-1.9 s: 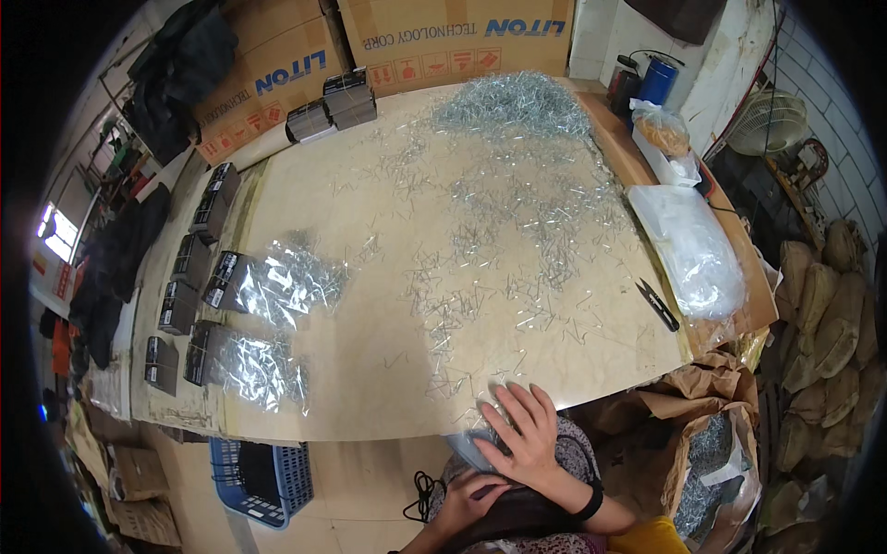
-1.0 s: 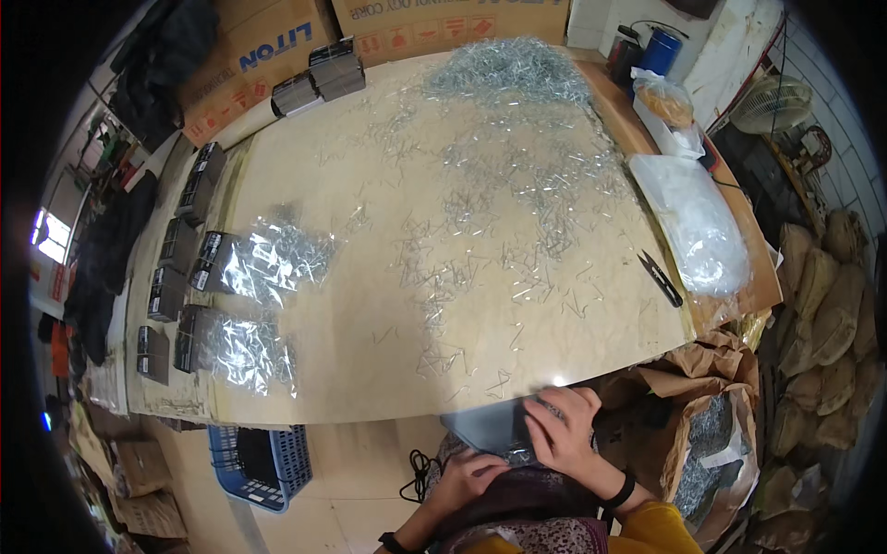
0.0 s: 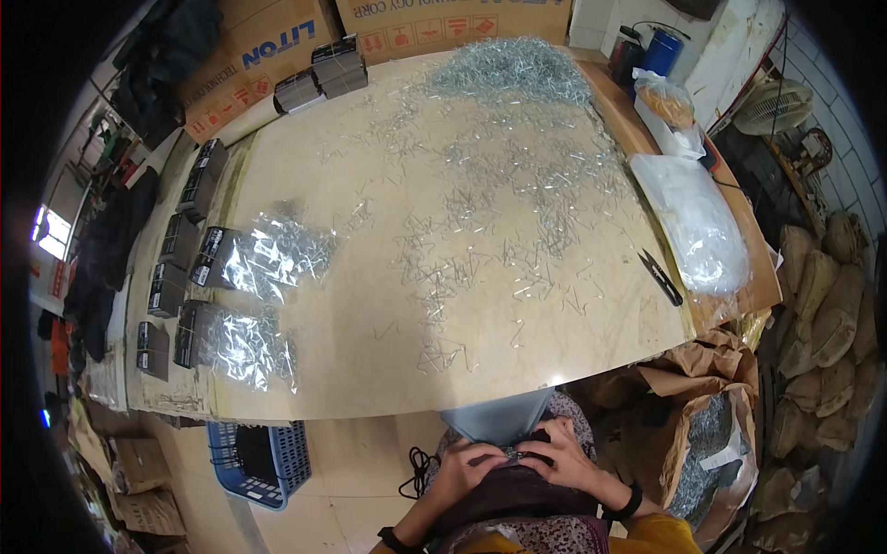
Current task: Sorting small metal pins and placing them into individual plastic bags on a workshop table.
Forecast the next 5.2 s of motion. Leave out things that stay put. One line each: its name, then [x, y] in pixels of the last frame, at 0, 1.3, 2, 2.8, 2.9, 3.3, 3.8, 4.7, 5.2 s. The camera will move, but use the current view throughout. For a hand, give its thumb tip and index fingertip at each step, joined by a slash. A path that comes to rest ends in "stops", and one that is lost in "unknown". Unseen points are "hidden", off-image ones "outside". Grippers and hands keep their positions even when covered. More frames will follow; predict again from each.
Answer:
small clear plastic bag: [510, 458] [477, 431] [427, 365] [347, 299] [318, 267] [293, 256] hidden hidden hidden
small clear plastic bag: hidden hidden hidden hidden hidden hidden hidden [640, 365] [528, 419]
left hand: [501, 461]/[500, 454] [493, 437]/[491, 409] [433, 377]/[401, 323] [359, 303]/[336, 285] [329, 273]/[307, 259] [307, 275]/[273, 253] [376, 390]/[357, 363] [494, 438]/[484, 398] [517, 438]/[510, 432]
right hand: [522, 463]/[520, 444] [503, 438]/[491, 420] [536, 356]/[529, 340] [699, 293]/[707, 279] [719, 291]/[725, 277] [712, 284]/[724, 264] [695, 285]/[715, 269] [653, 349]/[646, 351] [538, 429]/[538, 418]

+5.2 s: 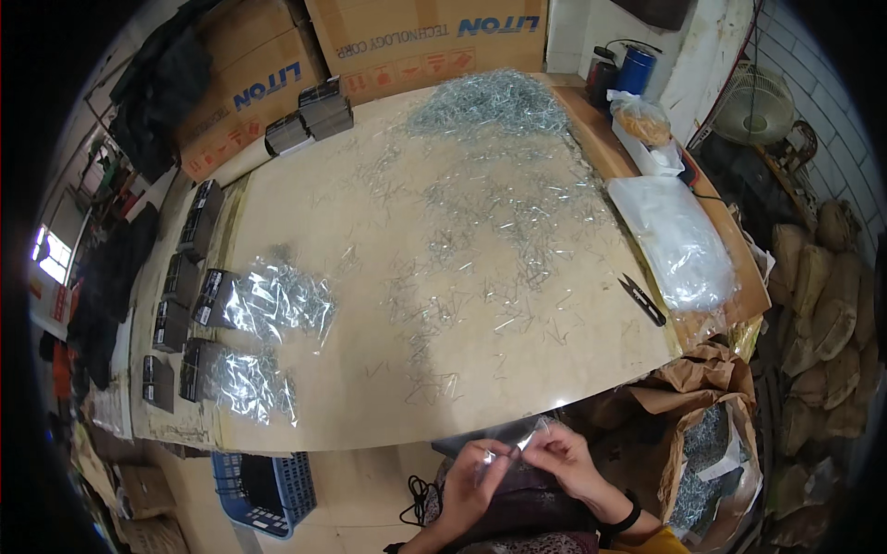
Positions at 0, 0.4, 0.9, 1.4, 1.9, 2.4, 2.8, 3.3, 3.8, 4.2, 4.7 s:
small clear plastic bag: [516, 446] [504, 486] [502, 483] [503, 487] [500, 477] [501, 478] [503, 480] stops
bunch of small metal pins: hidden hidden hidden [461, 313] [464, 328] [486, 389] [482, 428] [504, 457] [509, 470] [508, 475] [511, 483]
left hand: [506, 464]/[499, 458] [501, 480]/[497, 459] [483, 494]/[477, 490] [488, 493]/[488, 487] [494, 485]/[492, 480] [496, 485]/[493, 480] [497, 486]/[492, 479] [499, 493]/[492, 483] [497, 486]/[493, 481] [498, 492]/[494, 484] [503, 500]/[503, 494]
right hand: [526, 454]/[526, 444] [521, 477]/[521, 473] [516, 481]/[518, 472] [513, 463]/[532, 466] [457, 343]/[469, 286] [506, 367]/[487, 354] [441, 405]/[440, 367] [513, 389]/[500, 363] [509, 403]/[481, 371] [523, 459]/[507, 451] [521, 485]/[515, 473]

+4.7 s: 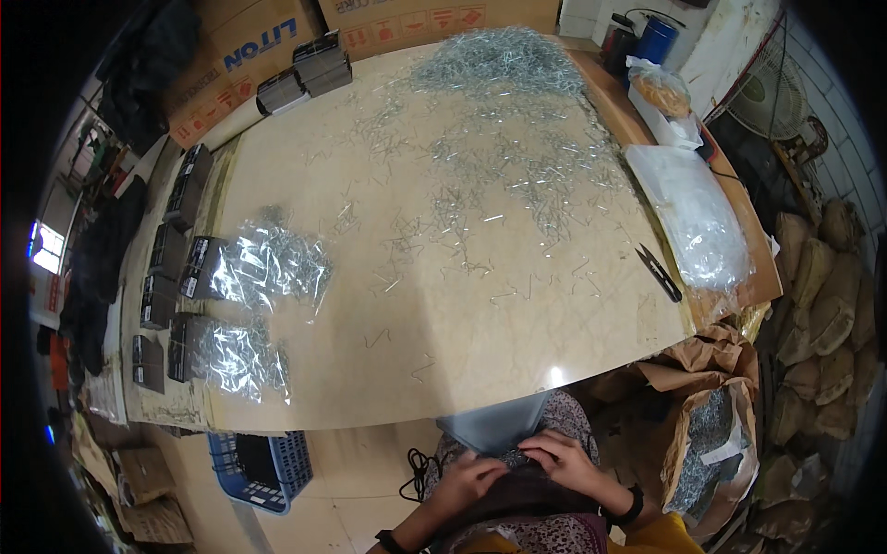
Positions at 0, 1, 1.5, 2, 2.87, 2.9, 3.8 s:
small clear plastic bag: [513, 461] [518, 455] [510, 453] [498, 451] [459, 396] [458, 394] [449, 377]
left hand: [508, 477]/[508, 470] [507, 466]/[502, 458] [499, 460]/[498, 456] [494, 460]/[489, 431] [479, 400]/[475, 370] [479, 400]/[474, 369] [470, 386]/[458, 357]
right hand: [527, 461]/[521, 448] [549, 449]/[527, 440] [522, 454]/[514, 443] [537, 451]/[521, 445] [478, 394]/[472, 383] [477, 393]/[471, 382] [467, 382]/[463, 357]

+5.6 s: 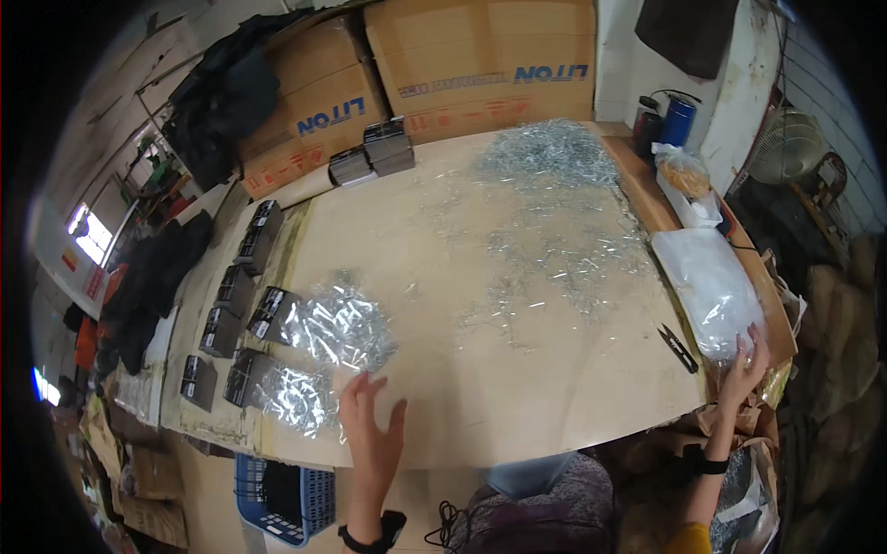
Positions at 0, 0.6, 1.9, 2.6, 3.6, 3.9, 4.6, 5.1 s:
small clear plastic bag: hidden [739, 372] [531, 531] [532, 510] stops
bunch of small metal pins: hidden hidden hidden hidden [557, 369] [542, 390] [525, 412] [514, 435]
left hand: [395, 401]/[376, 377] [477, 469]/[474, 449] [520, 517]/[514, 516] [504, 509]/[500, 505] [510, 515]/[523, 504] [515, 511]/[522, 506] [518, 510]/[522, 504] [524, 512]/[522, 503]
right hand: [737, 342]/[746, 325] [725, 389]/[726, 387] [541, 517]/[536, 517] [556, 490]/[567, 486] [567, 395]/[548, 373] [566, 410]/[537, 392] [532, 415]/[524, 380] [507, 436]/[514, 402]

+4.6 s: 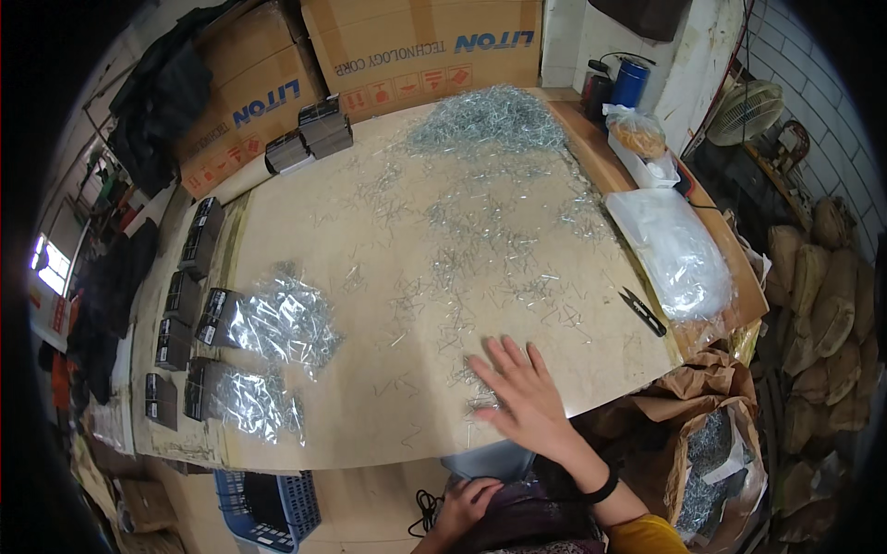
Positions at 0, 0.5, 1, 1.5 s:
bunch of small metal pins: [486, 392] [478, 417] [471, 452] hidden
right hand: [494, 394]/[481, 359] [471, 419]/[474, 383] [436, 456]/[427, 414] [464, 435]/[449, 413]

